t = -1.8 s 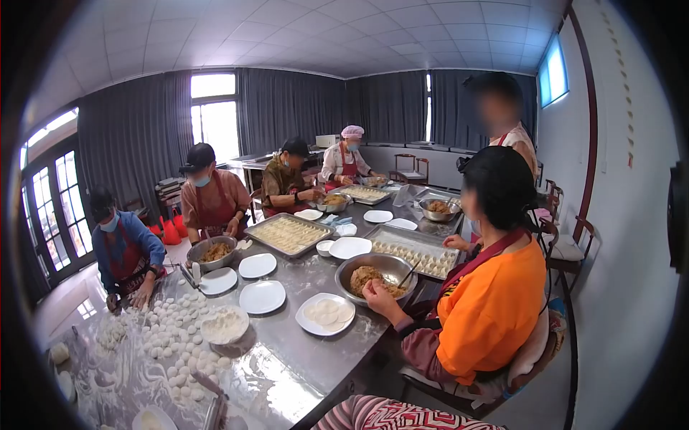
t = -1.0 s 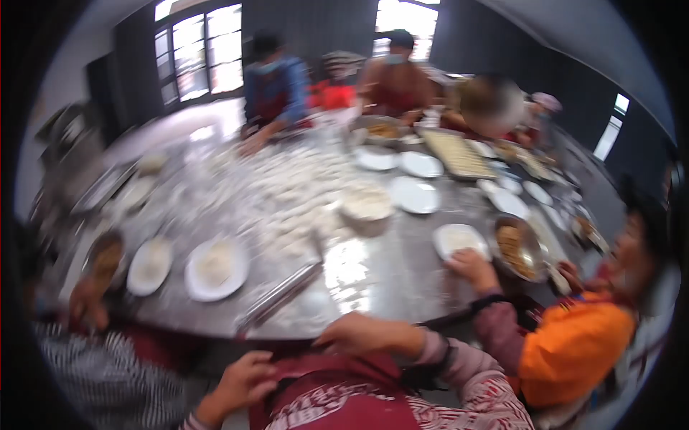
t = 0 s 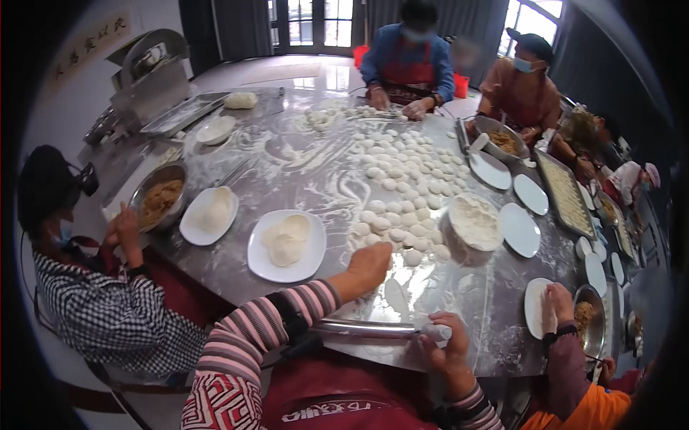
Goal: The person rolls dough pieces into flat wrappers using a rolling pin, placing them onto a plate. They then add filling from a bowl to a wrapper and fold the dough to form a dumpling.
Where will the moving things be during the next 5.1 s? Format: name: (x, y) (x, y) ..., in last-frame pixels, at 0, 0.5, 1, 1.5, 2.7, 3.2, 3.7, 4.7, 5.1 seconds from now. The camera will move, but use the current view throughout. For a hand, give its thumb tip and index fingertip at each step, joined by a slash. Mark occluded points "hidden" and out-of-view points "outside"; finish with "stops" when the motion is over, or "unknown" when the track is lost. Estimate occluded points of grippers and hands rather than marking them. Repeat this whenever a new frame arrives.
metal rolling pin with handle: (368, 328) (366, 335) (375, 318) (372, 325) (367, 325) (374, 329) (370, 335) (373, 322) (362, 340)
small dough piece: hidden (379, 301) (387, 306) (381, 313) (384, 311) (386, 311) (383, 314) (386, 303) (367, 303)
left hand: (388, 266)/(384, 252) (377, 296)/(376, 289) (385, 302)/(383, 296) (383, 304)/(381, 298) (382, 304)/(377, 301) (387, 301)/(384, 296) (384, 300)/(382, 298) (384, 294)/(381, 293) (371, 298)/(368, 287)
right hand: (425, 334)/(438, 324) (424, 317)/(430, 315) (423, 281)/(425, 289) (420, 296)/(428, 296) (422, 294)/(428, 293) (424, 299)/(429, 304) (426, 305)/(431, 312) (426, 285)/(428, 289) (430, 321)/(434, 324)

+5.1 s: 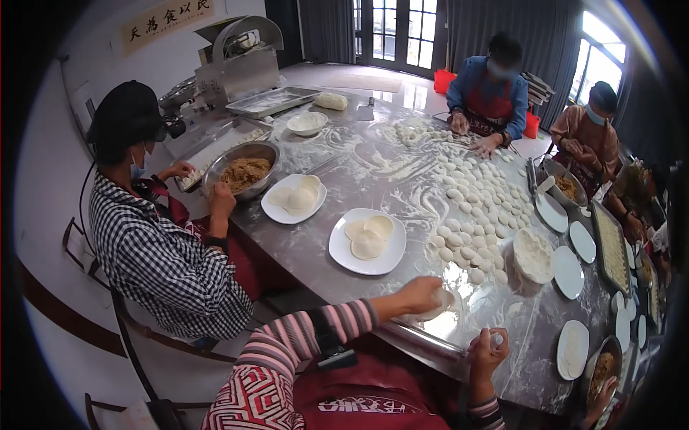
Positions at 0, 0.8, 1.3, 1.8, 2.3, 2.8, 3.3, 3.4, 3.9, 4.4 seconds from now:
metal rolling pin with handle: (420, 339) (423, 331) (442, 343) (451, 332) (439, 329) (438, 329) (432, 339) (435, 338) (442, 328) (449, 324)
small dough piece: (433, 305) (379, 242) hidden hidden hidden (382, 252) stops
left hand: (438, 302)/(436, 292) (403, 265)/(400, 260) (475, 282)/(480, 280) (445, 312)/(446, 308) (440, 314)/(438, 311) (440, 310)/(438, 306) (436, 312)/(436, 308) (437, 313)/(436, 309) (445, 314)/(442, 311) (450, 311)/(446, 306)
right hand: (484, 331)/(487, 334) (484, 321)/(487, 324) (470, 340)/(476, 330) (486, 299)/(492, 301) (476, 303)/(482, 299) (484, 306)/(486, 311) (483, 322)/(485, 327) (482, 319)/(484, 326) (482, 304)/(486, 311) (485, 293)/(489, 300)

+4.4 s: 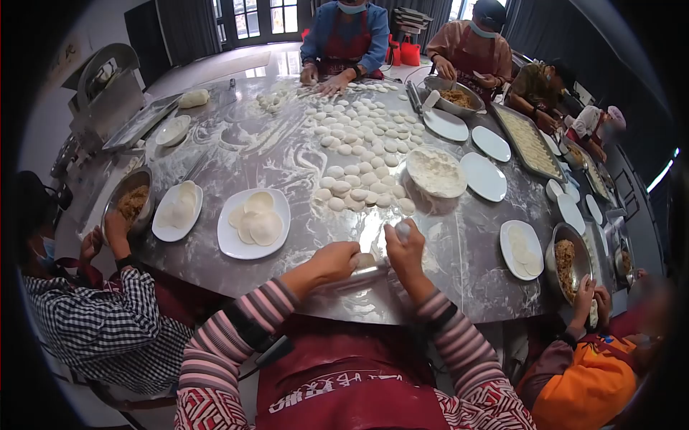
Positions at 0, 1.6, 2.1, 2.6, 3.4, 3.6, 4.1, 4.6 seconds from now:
metal rolling pin with handle: (353, 278) (337, 290) (338, 275) (323, 281) stops
white square plate: (253, 224) (253, 224) (256, 219) (282, 200) (269, 196) (294, 209) (289, 229) (239, 236)
stack of round dough wrappers: (255, 219) (255, 219) (255, 219) (255, 219) (238, 226) (184, 221) (178, 210) (178, 204)
small dough piece: (363, 261) (258, 227) hidden hidden hidden hidden hidden hidden
left hand: (359, 261)/(355, 257) (240, 216)/(234, 212) (227, 241)/(230, 238) (253, 230)/(255, 223) (220, 214)/(233, 200) (168, 211)/(179, 199) (160, 232)/(149, 232) (179, 228)/(175, 223)
right hand: (388, 230)/(395, 235) (395, 250)/(402, 254) (384, 232)/(400, 213) (317, 190)/(311, 205) (301, 208)/(302, 202) (340, 204)/(334, 208) (336, 223)/(329, 228) (294, 253)/(299, 259)

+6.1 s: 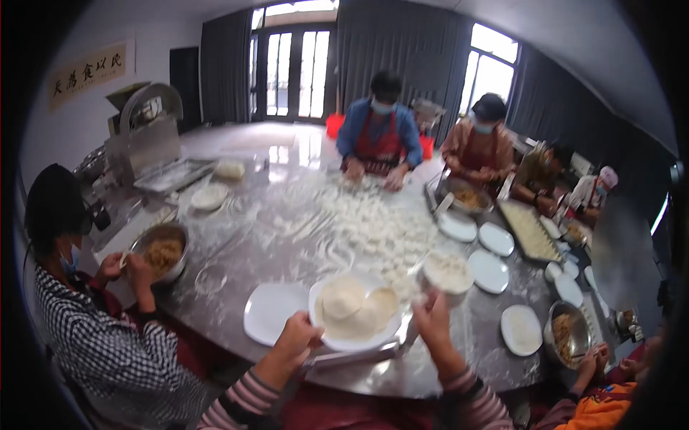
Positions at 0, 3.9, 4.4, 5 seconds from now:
white plate with wrappers: (354, 311) hidden (641, 321) (641, 321)
stack of round dough wrappers: (353, 305) hidden (644, 319) (644, 319)

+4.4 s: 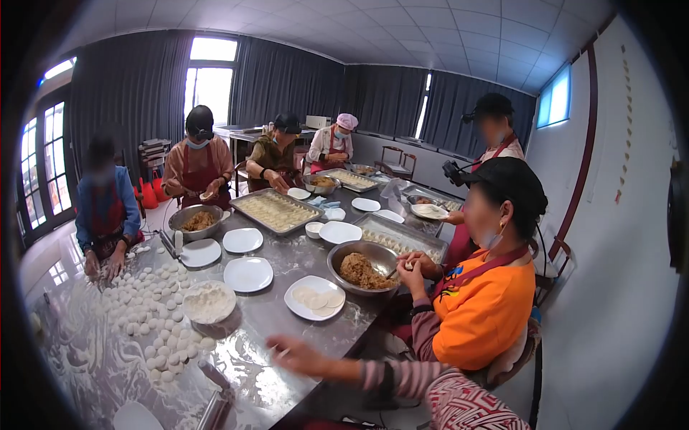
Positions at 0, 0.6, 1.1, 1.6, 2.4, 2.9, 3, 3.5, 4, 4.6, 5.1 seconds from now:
metal rolling pin with handle: (214, 411) (210, 418) (220, 426) outside outside (222, 424) (221, 420) (218, 421) (218, 418) outside outside
white square plate: (137, 418) (137, 418) (137, 418) outside (124, 429) stops
small dough piece: hidden hidden hidden hidden hidden (208, 411) hidden hidden hidden (215, 414) outside

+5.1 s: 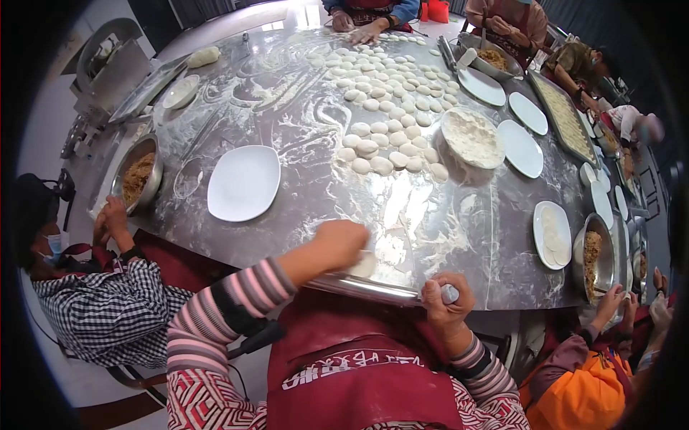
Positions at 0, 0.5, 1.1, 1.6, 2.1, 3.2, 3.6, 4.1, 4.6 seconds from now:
metal rolling pin with handle: (364, 288) (375, 251) (372, 274) (371, 272) (371, 258) (370, 260) (358, 279) (370, 277) (369, 281)
small dough piece: (362, 264) (391, 234) (379, 248) (384, 246) (384, 236) (386, 238) (254, 175) (232, 173) (232, 173)
small dough piece: hidden hidden hidden hidden hidden hidden hidden (362, 157) (377, 231)
left hand: (362, 258)/(356, 248) (378, 238)/(371, 234) (376, 237)/(371, 235) (377, 242)/(375, 240) (379, 236)/(377, 232) (377, 240)/(372, 234) (256, 173)/(249, 161) (359, 172)/(362, 166) (384, 232)/(379, 226)
right hand: (431, 281)/(437, 282) (420, 206)/(428, 211) (429, 227)/(436, 231) (426, 227)/(435, 230) (421, 209)/(430, 212) (427, 216)/(432, 219) (430, 250)/(439, 254) (435, 246)/(441, 247) (436, 247)/(441, 250)

